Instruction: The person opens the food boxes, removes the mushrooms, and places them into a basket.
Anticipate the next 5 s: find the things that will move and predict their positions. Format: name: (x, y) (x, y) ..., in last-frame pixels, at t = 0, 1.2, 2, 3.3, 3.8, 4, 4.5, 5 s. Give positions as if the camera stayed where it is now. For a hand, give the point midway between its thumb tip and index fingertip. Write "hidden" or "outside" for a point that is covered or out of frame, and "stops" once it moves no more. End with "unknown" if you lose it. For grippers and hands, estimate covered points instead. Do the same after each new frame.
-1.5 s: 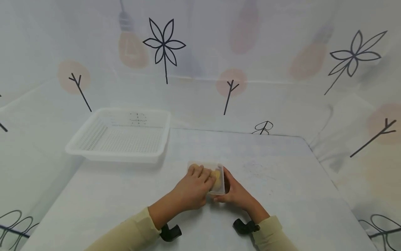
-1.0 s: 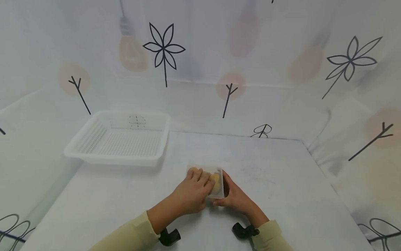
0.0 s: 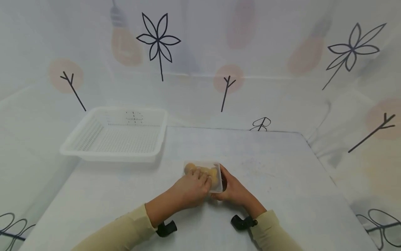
left hand: (214, 185) (208, 162) (196, 145) (194, 160) (194, 159) (192, 156) (192, 157) (207, 171)

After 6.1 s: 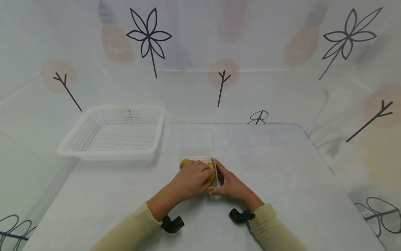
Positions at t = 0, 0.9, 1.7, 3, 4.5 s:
yellow mushroom: (211, 177) (210, 177) (205, 171) (178, 151) (144, 137)
left hand: (218, 179) (216, 177) (212, 172) (187, 152) (151, 136)

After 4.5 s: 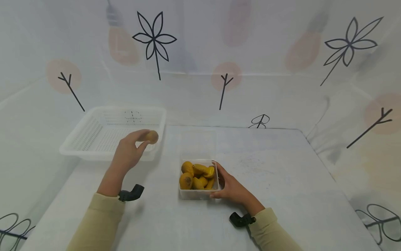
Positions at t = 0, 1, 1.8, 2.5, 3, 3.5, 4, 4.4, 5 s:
yellow mushroom: (147, 137) (132, 140) (130, 144) stops
left hand: (153, 137) (137, 138) (135, 141) (139, 139) (147, 137) (159, 140) (173, 147) (182, 151) (195, 159)

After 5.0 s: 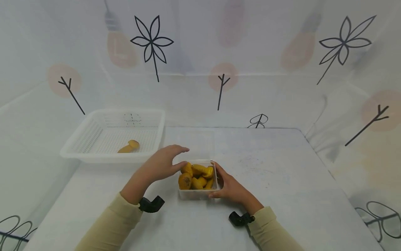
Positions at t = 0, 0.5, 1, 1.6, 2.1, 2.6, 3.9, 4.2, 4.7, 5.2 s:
yellow mushroom: (203, 169) (203, 169) (203, 169) (203, 169) (206, 170) (206, 171) (204, 166) (202, 162) (194, 152) (179, 145)
left hand: (193, 158) (201, 163) (207, 167) (211, 169) (210, 170) (209, 171) (204, 160) (202, 157) (191, 148) (177, 141)

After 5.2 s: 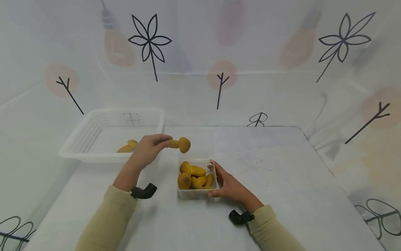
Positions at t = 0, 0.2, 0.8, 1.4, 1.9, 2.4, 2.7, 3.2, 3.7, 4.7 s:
yellow mushroom: (178, 144) (171, 142) (152, 138) (141, 136) (137, 139) (135, 143) (136, 148) stops
left hand: (176, 141) (169, 139) (150, 135) (138, 135) (134, 137) (134, 140) (134, 141) (137, 139) (146, 140) (174, 156)

